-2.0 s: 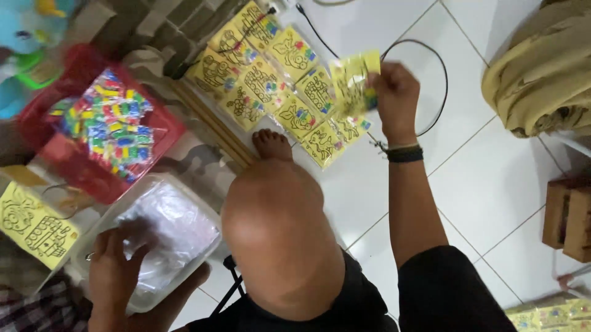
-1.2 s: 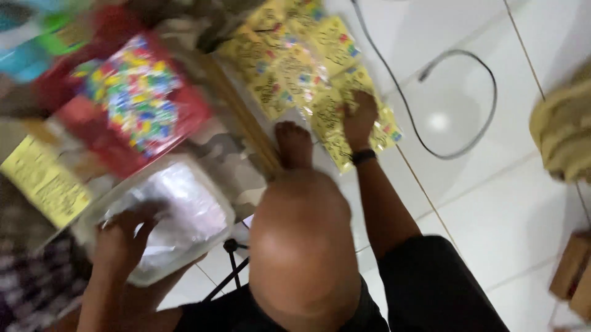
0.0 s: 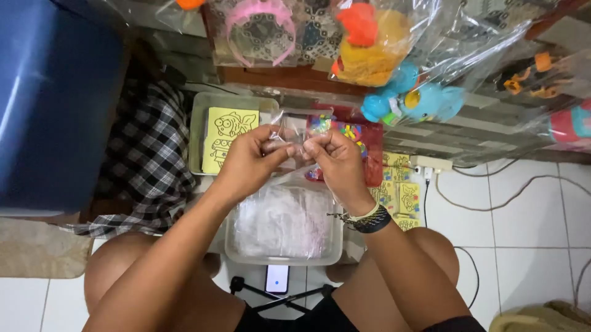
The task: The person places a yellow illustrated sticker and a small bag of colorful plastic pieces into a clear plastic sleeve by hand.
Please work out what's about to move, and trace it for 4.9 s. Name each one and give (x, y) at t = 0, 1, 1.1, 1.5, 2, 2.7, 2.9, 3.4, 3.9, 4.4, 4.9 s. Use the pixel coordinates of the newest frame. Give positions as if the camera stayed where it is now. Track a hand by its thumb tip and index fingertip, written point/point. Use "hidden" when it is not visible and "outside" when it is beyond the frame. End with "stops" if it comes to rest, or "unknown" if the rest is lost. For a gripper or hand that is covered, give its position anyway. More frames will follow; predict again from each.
clear plastic sleeve: (290, 146) (298, 146) (298, 144) (299, 141) (298, 146) (251, 83) (247, 97) (247, 111) (245, 109) (256, 115) (249, 97)
left hand: (293, 154)/(291, 133) (295, 158)/(294, 137) (297, 160)/(297, 137) (291, 154)/(292, 140) (297, 157)/(292, 141) (244, 106)/(238, 94) (240, 107)/(234, 94) (246, 104)/(240, 84) (245, 104)/(236, 80) (256, 110)/(248, 87) (251, 106)/(242, 85)
right hand: (307, 143)/(308, 143) (312, 148)/(315, 129) (312, 148)/(315, 129) (302, 160)/(308, 135) (305, 156)/(307, 150) (283, 154)/(281, 150) (257, 153)/(258, 136) (252, 140)/(266, 104) (271, 147)/(284, 123) (242, 140)/(255, 126) (257, 128)/(261, 111)

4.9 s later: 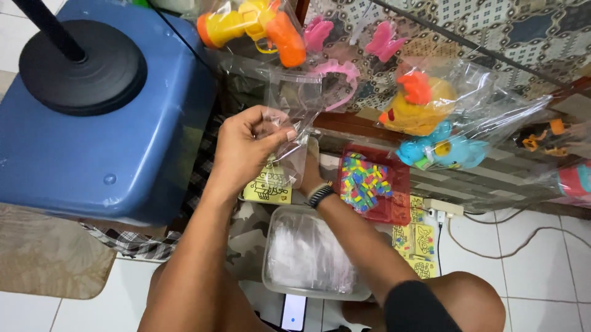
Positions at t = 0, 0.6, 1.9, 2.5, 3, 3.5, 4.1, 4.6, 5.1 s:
clear plastic sleeve: (292, 129) (304, 154) (329, 196) (331, 194) (329, 189) (329, 183) (330, 175) (335, 179) (304, 142)
yellow fish sticker: hidden (357, 183) (392, 150) (395, 144) (370, 163) (348, 186) (342, 182) (353, 186) (316, 153)
left hand: (293, 136)/(287, 119) (299, 164)/(293, 147) (319, 194)/(333, 184) (329, 194)/(339, 181) (334, 187)/(334, 182) (333, 180)/(330, 178) (312, 161)/(311, 159) (327, 192)/(331, 175) (303, 159)/(299, 151)
right hand: (276, 158)/(279, 144) (350, 193)/(350, 176) (388, 147)/(398, 128) (391, 148)/(401, 130) (373, 154)/(374, 138) (345, 174)/(346, 167) (350, 172)/(349, 168) (354, 170)/(354, 168) (328, 198)/(338, 186)

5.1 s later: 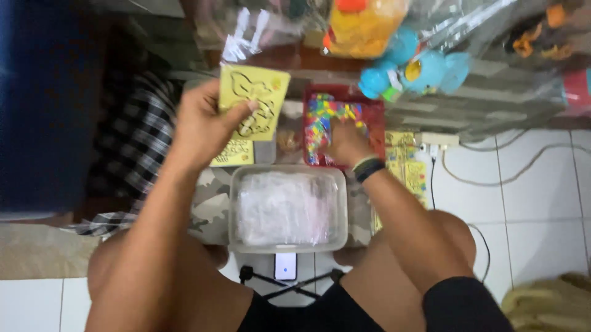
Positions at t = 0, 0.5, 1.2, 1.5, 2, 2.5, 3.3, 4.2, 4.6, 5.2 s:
clear plastic sleeve: (254, 88) (258, 92) (292, 124) (289, 126) (286, 127) (286, 126) (285, 123) (288, 134) stops
yellow fish sticker: (253, 102) (258, 108) (284, 135) (284, 136) (282, 136) (283, 134) (279, 129) (284, 140) stops
small bag of colorful pieces: hidden hidden (339, 100) (338, 97) (330, 93) (333, 92) (305, 129) (312, 120) (306, 119) (303, 134)
left hand: (257, 110)/(249, 100) (261, 113)/(256, 109) (272, 143)/(278, 133) (273, 144)/(278, 136) (269, 145)/(274, 140) (273, 143)/(279, 139) (266, 137)/(280, 119) (275, 145)/(289, 129) (284, 147)/(289, 136) (288, 143)/(288, 138)
right hand: (320, 147)/(332, 131) (340, 143)/(331, 138) (342, 99)/(341, 87) (336, 92)/(331, 86) (335, 90)/(328, 84) (339, 89)/(333, 84) (313, 125)/(310, 126) (311, 119)/(308, 109) (314, 112)/(310, 99) (308, 121)/(305, 101)

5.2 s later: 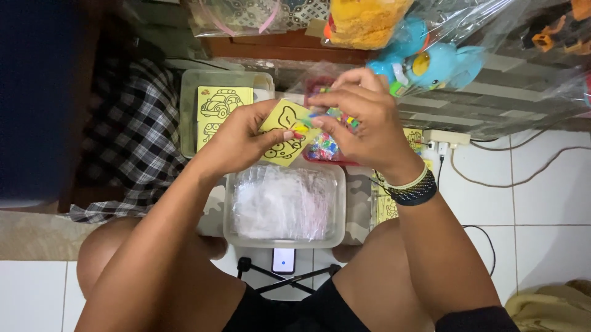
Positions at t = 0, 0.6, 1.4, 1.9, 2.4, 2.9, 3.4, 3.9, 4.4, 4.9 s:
clear plastic sleeve: (294, 124) (242, 62) (259, 70) (256, 63) (248, 56) (248, 59) (260, 73) (297, 89) (288, 94) (281, 80)
yellow fish sticker: (288, 133) (242, 77) (258, 84) (255, 85) (250, 83) (250, 85) (257, 95) (291, 106) (283, 107) (278, 100)
small bag of colorful pieces: (307, 126) (265, 80) (274, 94) (276, 96) (270, 91) (268, 97) (271, 108) (308, 117) (299, 122) (296, 115)
thin wooden stick: hidden hidden hidden hidden hidden hidden (325, 109) (356, 47) (304, 78) hidden
left hand: (291, 135)/(292, 129) (239, 80)/(244, 70) (253, 86)/(253, 72) (252, 85)/(250, 75) (243, 81)/(244, 69) (239, 85)/(242, 71) (252, 97)/(253, 85) (287, 110)/(289, 96) (284, 111)/(284, 91) (276, 102)/(274, 82)
right hand: (312, 113)/(310, 91) (333, 96)/(329, 89) (311, 109)/(311, 101) (287, 147)/(289, 142) (293, 142)/(292, 144) (296, 147)/(299, 148) (343, 101)/(342, 96) (378, 33)/(390, 25) (313, 64)/(321, 53) (321, 72)/(323, 41)

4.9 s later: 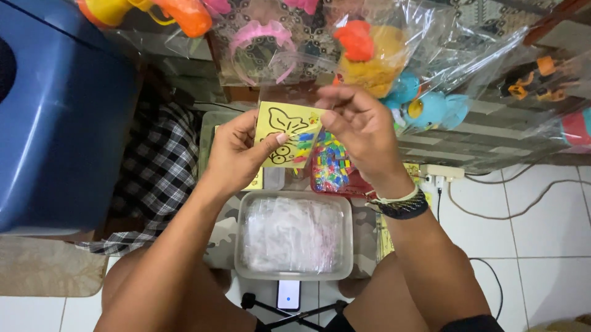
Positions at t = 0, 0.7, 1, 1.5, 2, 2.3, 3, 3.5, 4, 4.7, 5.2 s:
clear plastic sleeve: (291, 120) (290, 130) (292, 138) (290, 148) (298, 151) (302, 142) (356, 116) (466, 205) (404, 227) (411, 204) (411, 204)
yellow fish sticker: (288, 136) (289, 146) (291, 152) (290, 151) (298, 152) (302, 142) (356, 117) (466, 205) (404, 227) (411, 204) (411, 204)
small bag of colorful pieces: (303, 148) (303, 157) (305, 161) (301, 160) (312, 162) (316, 156) (378, 135) (468, 216) (405, 237) hidden hidden
left hand: (286, 138)/(285, 122) (255, 109)/(253, 79) (292, 137)/(297, 115) (290, 135)/(294, 118) (283, 141)/(282, 137) (279, 148)/(280, 145) (266, 184)/(269, 180) (226, 219)/(223, 197) (238, 221)/(239, 208) (274, 227)/(272, 224) (246, 175)/(248, 172)
right hand: (324, 114)/(325, 91) (314, 108)/(311, 118) (320, 111)/(318, 126) (312, 138)/(312, 119) (326, 132)/(329, 131) (332, 124)/(336, 123) (383, 116)/(392, 107) (470, 207)/(474, 204) (415, 232)/(417, 226) (413, 147)/(415, 136) (280, 168)/(282, 148)

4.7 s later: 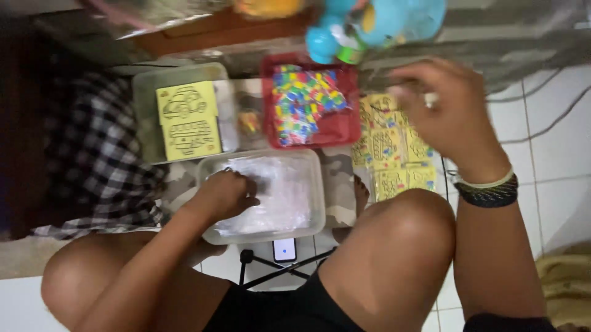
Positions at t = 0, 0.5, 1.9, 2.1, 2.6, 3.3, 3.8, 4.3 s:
clear plastic sleeve: hidden (215, 145) (198, 101) (112, 50) (93, 92) (68, 92) (67, 91) (75, 91)
left hand: (252, 201)/(251, 198) (188, 157)/(192, 153) (187, 101)/(190, 80) (121, 66)/(116, 53) (74, 59)/(60, 43) (35, 56)/(24, 42) (37, 55)/(27, 40) (50, 61)/(42, 47)
right hand: (387, 94)/(389, 79) (231, 143)/(230, 118) (228, 127)/(229, 116) (237, 131)/(232, 122) (243, 146)/(225, 113) (233, 113)/(230, 97) (223, 107)/(229, 99) (239, 124)/(223, 116)

